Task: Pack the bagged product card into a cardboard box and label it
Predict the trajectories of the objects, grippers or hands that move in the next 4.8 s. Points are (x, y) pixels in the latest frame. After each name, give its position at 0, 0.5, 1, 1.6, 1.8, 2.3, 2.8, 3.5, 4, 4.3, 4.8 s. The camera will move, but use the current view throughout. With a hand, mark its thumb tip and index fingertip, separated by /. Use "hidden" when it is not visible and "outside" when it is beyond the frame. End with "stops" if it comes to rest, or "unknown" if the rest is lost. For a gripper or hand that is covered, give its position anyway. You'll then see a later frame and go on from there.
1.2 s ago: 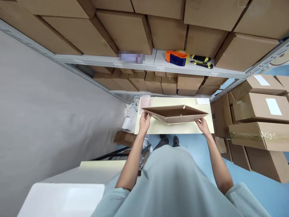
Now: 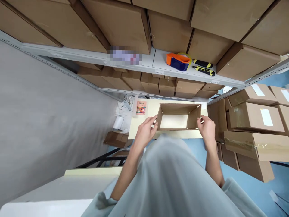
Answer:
brown cardboard box: (179, 117) (180, 116) (180, 115) (179, 116) (179, 116) (179, 116) (178, 116) (179, 115) (178, 116) (167, 111) (167, 111)
left hand: (158, 124)/(159, 116) (172, 124)/(171, 118) (172, 114)/(158, 101) (165, 115)/(166, 115) (165, 115)/(166, 114) (164, 115)/(166, 114) (164, 116)/(164, 113) (164, 115)/(165, 112) (163, 115)/(164, 111) (169, 90)/(171, 87) (172, 73)/(174, 69)
right hand: (198, 118)/(197, 117) (190, 119)/(189, 118) (193, 108)/(193, 109) (193, 119)/(192, 118) (192, 118)/(192, 117) (192, 119)/(191, 117) (191, 119)/(191, 117) (192, 116)/(192, 113) (193, 116)/(191, 114) (192, 93)/(191, 90) (178, 67)/(179, 60)

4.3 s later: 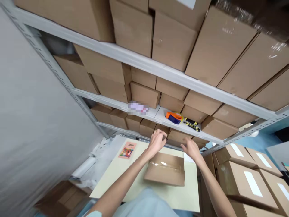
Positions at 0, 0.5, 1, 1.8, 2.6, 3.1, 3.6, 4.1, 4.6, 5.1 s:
orange and blue tape dispenser: (174, 118) (172, 117) (174, 135) (171, 153) (167, 170) (178, 178) (179, 164) (176, 164) (175, 166) (174, 166)
left hand: (164, 139)/(167, 137) (169, 128)/(171, 125) (165, 147)/(166, 143) (151, 163)/(151, 151) (153, 164)/(154, 166) (142, 165)/(142, 167) (147, 158)/(146, 161) (146, 158)/(144, 162) (145, 160)/(143, 165) (147, 164)/(145, 167)
right hand: (183, 144)/(182, 141) (175, 122)/(176, 118) (170, 142)/(169, 138) (157, 166)/(160, 162) (162, 186)/(167, 178) (175, 187)/(182, 186) (174, 166)/(183, 170) (172, 165)/(181, 168) (171, 167)/(179, 169) (170, 168)/(179, 169)

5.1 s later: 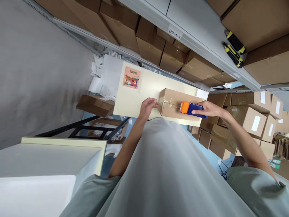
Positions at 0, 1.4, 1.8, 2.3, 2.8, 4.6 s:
brown cardboard box: (176, 105) (193, 111) (190, 111) (200, 120) (199, 119) (177, 111)
orange and blue tape dispenser: (192, 109) (215, 120) (221, 123) (219, 124) (223, 128) (199, 116)
left hand: (158, 100)/(156, 102) (173, 103)/(171, 102) (174, 103)/(171, 103) (189, 113)/(181, 104) (190, 129)/(192, 112) (165, 121)/(175, 106)
right hand: (192, 114)/(199, 114) (222, 128)/(224, 128) (227, 129)/(228, 130) (222, 128)/(225, 130) (227, 131)/(233, 133) (196, 117)/(197, 116)

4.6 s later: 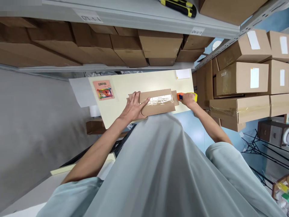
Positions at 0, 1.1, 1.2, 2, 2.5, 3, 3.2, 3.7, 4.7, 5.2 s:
brown cardboard box: (154, 102) (134, 110) (134, 110) (147, 99) (148, 100) (149, 100) (148, 100) (150, 100) (149, 92) (148, 97)
orange and blue tape dispenser: (187, 97) outside outside outside stops
left hand: (147, 117)/(150, 97) (119, 35)/outside (124, 51)/(118, 24) (137, 102)/(121, 96) (138, 103)/(121, 97) (140, 102)/(125, 97) (138, 101)/(129, 97) (137, 99)/(135, 101) (129, 108)/(129, 107) (124, 95)/(127, 95)
right hand: (181, 100)/(184, 98) outside outside (168, 92)/(169, 94) (169, 93)/(169, 96) (170, 93)/(170, 96) (171, 95)/(172, 91) (163, 95)/(166, 90) (170, 104)/(168, 102) (167, 88)/(167, 93)

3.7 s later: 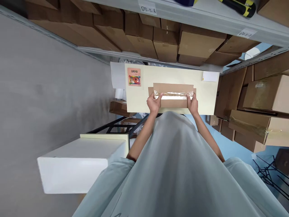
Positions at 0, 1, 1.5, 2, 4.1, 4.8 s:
brown cardboard box: (173, 96) (174, 88) (172, 92) (174, 87) (174, 92) (176, 92)
left hand: (162, 92)/(160, 93) (153, 98)/(153, 98) (152, 86)/(154, 86) (151, 88)/(155, 91) (145, 98)/(136, 87) (109, 75)/(107, 76)
right hand: (188, 94)/(190, 89) (192, 104)/(190, 101) (193, 87)/(190, 92) (199, 98)/(191, 96) (199, 71)/(206, 69) (136, 76)/(141, 78)

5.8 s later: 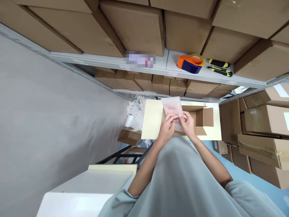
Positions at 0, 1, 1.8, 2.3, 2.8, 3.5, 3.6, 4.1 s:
brown cardboard box: (197, 119) (197, 119) (197, 119) (197, 119) (188, 118) (190, 116) stops
pink product card in translucent bag: (173, 109) (194, 125) (186, 118) (186, 118) (192, 116) (192, 116) (192, 116) hidden
left hand: (174, 119)/(179, 116) (193, 115)/(193, 116) (183, 116)/(181, 117) (182, 118)/(180, 116) (168, 120)/(161, 115) (183, 130)/(183, 122) (183, 127)/(180, 119) (178, 116)/(176, 113)
right hand: (178, 115)/(179, 113) (198, 133)/(195, 117) (193, 118)/(192, 119) (191, 120)/(189, 118) (205, 112)/(202, 108) (203, 103)/(201, 99) (203, 104)/(200, 103) (200, 114)/(198, 112)

